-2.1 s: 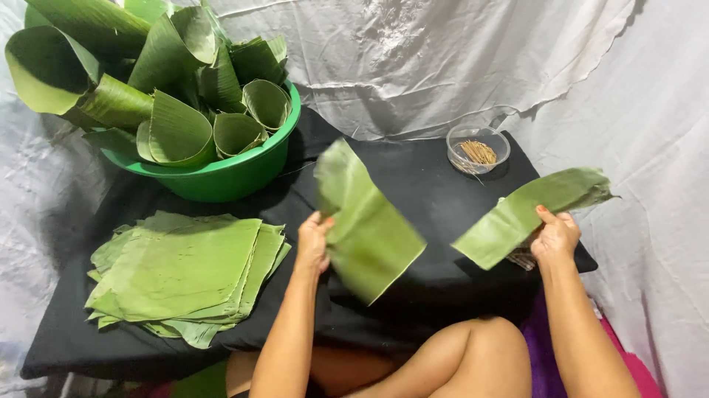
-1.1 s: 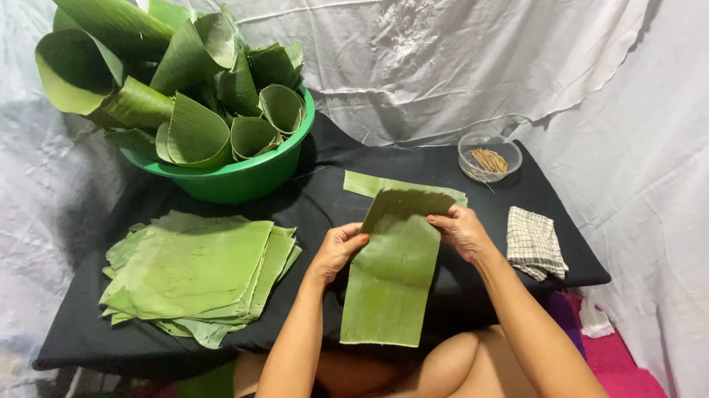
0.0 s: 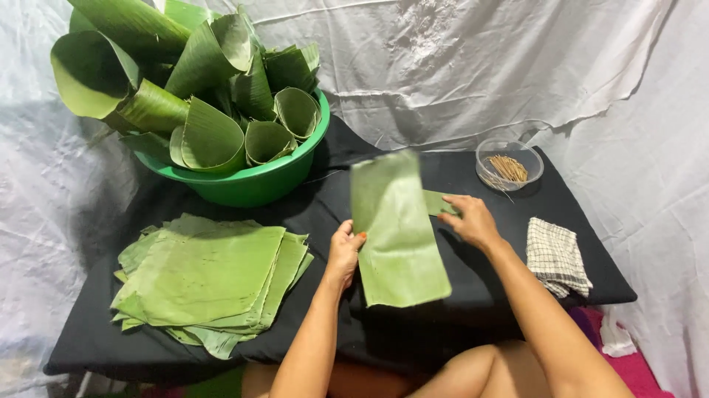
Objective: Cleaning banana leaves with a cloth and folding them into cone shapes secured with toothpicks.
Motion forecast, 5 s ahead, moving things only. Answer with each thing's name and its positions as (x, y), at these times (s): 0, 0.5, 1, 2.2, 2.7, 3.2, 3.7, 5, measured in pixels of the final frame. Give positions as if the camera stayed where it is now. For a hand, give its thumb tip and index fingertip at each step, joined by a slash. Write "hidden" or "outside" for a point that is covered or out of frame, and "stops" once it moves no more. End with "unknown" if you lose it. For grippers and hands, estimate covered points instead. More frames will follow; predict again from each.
wide banana leaf sheet: (397, 232) (399, 232) (405, 255) (419, 267) (420, 276) (414, 274) (410, 272) (415, 281)
narrow banana leaf strip: (435, 202) (432, 195) (437, 219) (396, 238) (399, 251) (396, 254) (392, 261) (394, 267)
left hand: (366, 234)/(364, 220) (366, 236)/(365, 221) (373, 246)/(378, 235) (386, 251)/(390, 234) (387, 260)/(396, 227) (379, 253)/(411, 240) (374, 253)/(394, 228) (384, 250)/(398, 236)
right hand: (443, 217)/(443, 199) (453, 204)/(448, 200) (450, 232)/(450, 226) (407, 241)/(411, 235) (417, 212)/(417, 229) (431, 195)/(435, 221) (436, 228)/(433, 222) (415, 237)/(414, 236)

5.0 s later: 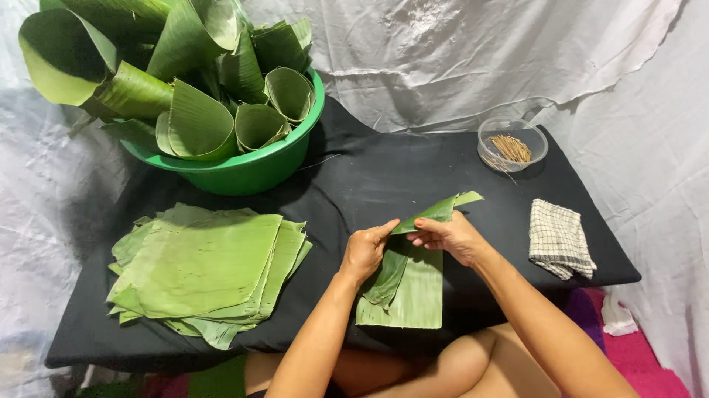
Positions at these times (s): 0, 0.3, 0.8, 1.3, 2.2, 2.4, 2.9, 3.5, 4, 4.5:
wide banana leaf sheet: (417, 268) (431, 276) (428, 260) (440, 263) (430, 284) (429, 284) (424, 283) (420, 276) (417, 271) (430, 268)
narrow banana leaf strip: (395, 254) (406, 263) (404, 237) (415, 239) (416, 250) (415, 249) (405, 251) (396, 265) stops
left hand: (385, 237)/(399, 223) (397, 255)/(405, 237) (385, 234)/(390, 243) (398, 243)/(395, 254) (387, 242)/(392, 230) (386, 242)/(393, 231) (390, 248)/(403, 230) (387, 237)/(410, 228) (386, 234)/(411, 220) (391, 241)/(401, 225)
right hand: (417, 224)/(416, 223) (420, 233)/(418, 225) (429, 205)/(438, 192) (430, 211)/(436, 192) (443, 233)/(446, 222) (442, 235)/(448, 224) (431, 229)/(444, 218) (456, 210)/(444, 231) (442, 239)/(441, 231) (451, 236)/(451, 225)

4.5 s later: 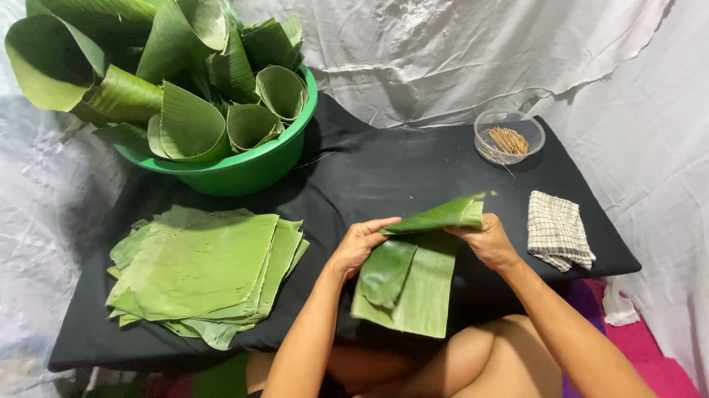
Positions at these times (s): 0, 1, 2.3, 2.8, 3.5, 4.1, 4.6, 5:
wide banana leaf sheet: (425, 263) (425, 243) (426, 237) (427, 230) (433, 221) (424, 238) (419, 249) (429, 248)
narrow banana leaf strip: (393, 256) (388, 247) (389, 253) (388, 232) (397, 223) (405, 246) (403, 259) (413, 263)
left hand: (385, 237)/(395, 221) (380, 228)/(387, 209) (393, 241)/(391, 232) (372, 215)/(370, 202) (383, 229)/(374, 228) (393, 254)/(393, 222) (383, 230)/(379, 219) (386, 234)/(381, 227)
right hand: (445, 230)/(446, 220) (485, 203)/(453, 213) (444, 244)/(448, 223) (455, 233)/(451, 223) (455, 229)/(457, 222) (450, 232)/(444, 225) (450, 228)/(442, 216) (449, 237)/(450, 226)

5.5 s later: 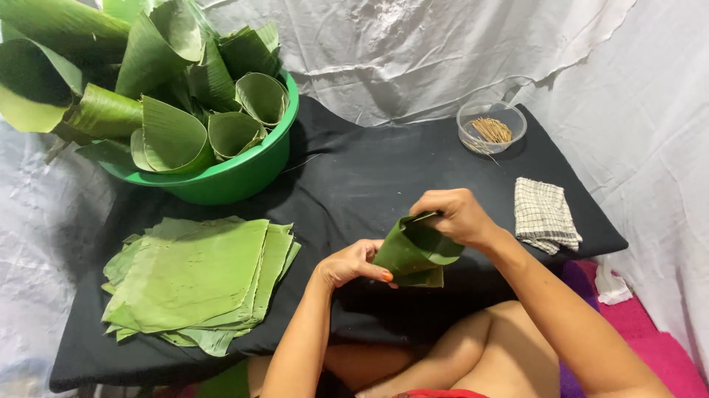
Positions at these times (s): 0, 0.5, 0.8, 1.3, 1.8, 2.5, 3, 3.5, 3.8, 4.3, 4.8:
wide banana leaf sheet: (415, 250) (406, 219) (402, 212) (409, 203) (418, 205) (419, 188) (447, 139) (445, 132) (444, 135) (439, 138) (435, 139)
narrow banana leaf strip: (421, 237) (409, 203) (400, 191) (408, 184) (406, 183) (391, 180) (424, 133) hidden hidden hidden hidden
wooden toothpick: hidden hidden hidden hidden hidden hidden hidden hidden hidden (472, 126) (482, 140)
left hand: (393, 278)/(403, 256) (396, 255)/(399, 229) (400, 254)/(389, 252) (414, 246)/(402, 241) (424, 226)/(410, 206) (413, 199)/(408, 186) (440, 140)/(411, 102) (443, 132)/(446, 121) (441, 139)/(426, 114) (437, 142)/(439, 130) (435, 143)/(439, 138)
right hand: (422, 219)/(411, 220) (418, 217)/(421, 208) (417, 199)/(414, 187) (423, 223)/(426, 223) (424, 213)/(434, 213) (447, 200)/(447, 183) (492, 137)/(493, 131) (485, 139)/(484, 137) (478, 149)/(477, 148) (475, 129)/(473, 125) (486, 144)/(485, 142)

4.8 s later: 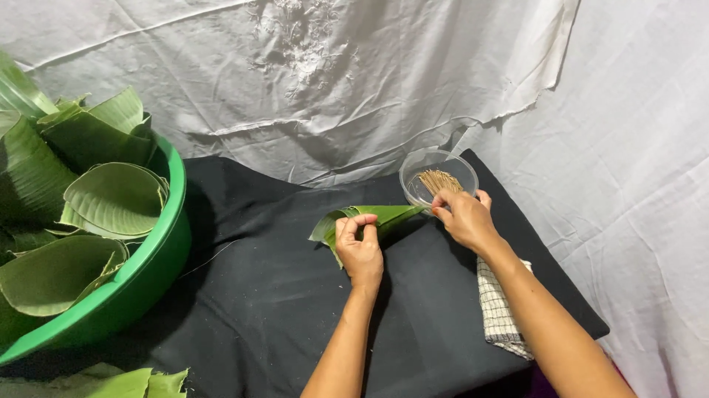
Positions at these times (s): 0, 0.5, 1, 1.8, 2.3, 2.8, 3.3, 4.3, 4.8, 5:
wide banana leaf sheet: (371, 221) (376, 216) (380, 213) (380, 215) (386, 215) (384, 214) (392, 213) (333, 315) (320, 345) (316, 360)
narrow banana leaf strip: hidden hidden hidden hidden hidden hidden hidden (292, 304) (271, 332) (270, 347)
wooden toothpick: (433, 208) (435, 213) (390, 226) (392, 230) (388, 231) (388, 230) (394, 227) hidden hidden hidden
left hand: (373, 226)/(376, 221) (377, 225)/(380, 216) (384, 228)/(384, 220) (388, 235)/(393, 230) (374, 225)/(370, 215) (377, 226)/(376, 209) (384, 225)/(381, 203) (306, 339)/(275, 281) (289, 365)/(236, 312) (285, 392)/(221, 326)
right hand: (438, 212)/(437, 210) (439, 216)/(440, 216) (395, 232)/(393, 229) (395, 232)/(394, 229) (393, 235)/(391, 229) (390, 232)/(392, 228) (396, 227)/(404, 224) (405, 321)/(409, 303) (403, 362)/(406, 338) (402, 373)/(403, 348)

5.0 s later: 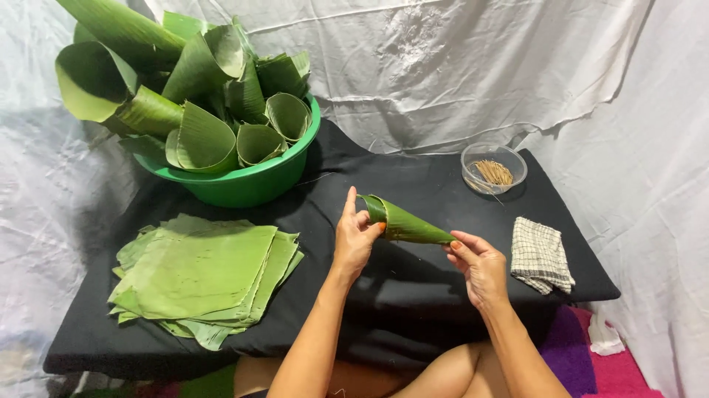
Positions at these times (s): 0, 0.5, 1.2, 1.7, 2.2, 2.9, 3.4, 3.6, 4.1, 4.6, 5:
wide banana leaf sheet: (401, 222) (397, 231) (407, 240) (404, 241) (393, 242) (379, 248) (386, 236) (390, 227) (358, 184) (328, 122) (310, 121)
narrow banana leaf strip: (374, 209) (364, 216) (378, 228) (388, 238) (373, 236) (370, 224) (387, 225) (399, 212) (374, 169) (344, 106) (326, 106)
left hand: (384, 228)/(349, 190) (381, 237)/(348, 199) (379, 248)/(372, 229) (372, 242)/(354, 208) (357, 232)/(356, 207) (356, 230)/(357, 208) (367, 219)/(369, 197) (348, 218)/(368, 211) (290, 206)/(283, 201) (242, 146)/(258, 140) (242, 133)/(246, 142)
right hand: (453, 243)/(455, 232) (448, 265)/(453, 254) (455, 281)/(460, 275) (450, 281)/(456, 274) (443, 274)/(441, 265) (400, 277)/(401, 250) (406, 240)/(402, 223) (414, 229)/(409, 218) (386, 192)/(383, 178) (353, 133)/(354, 125) (334, 131)/(337, 126)

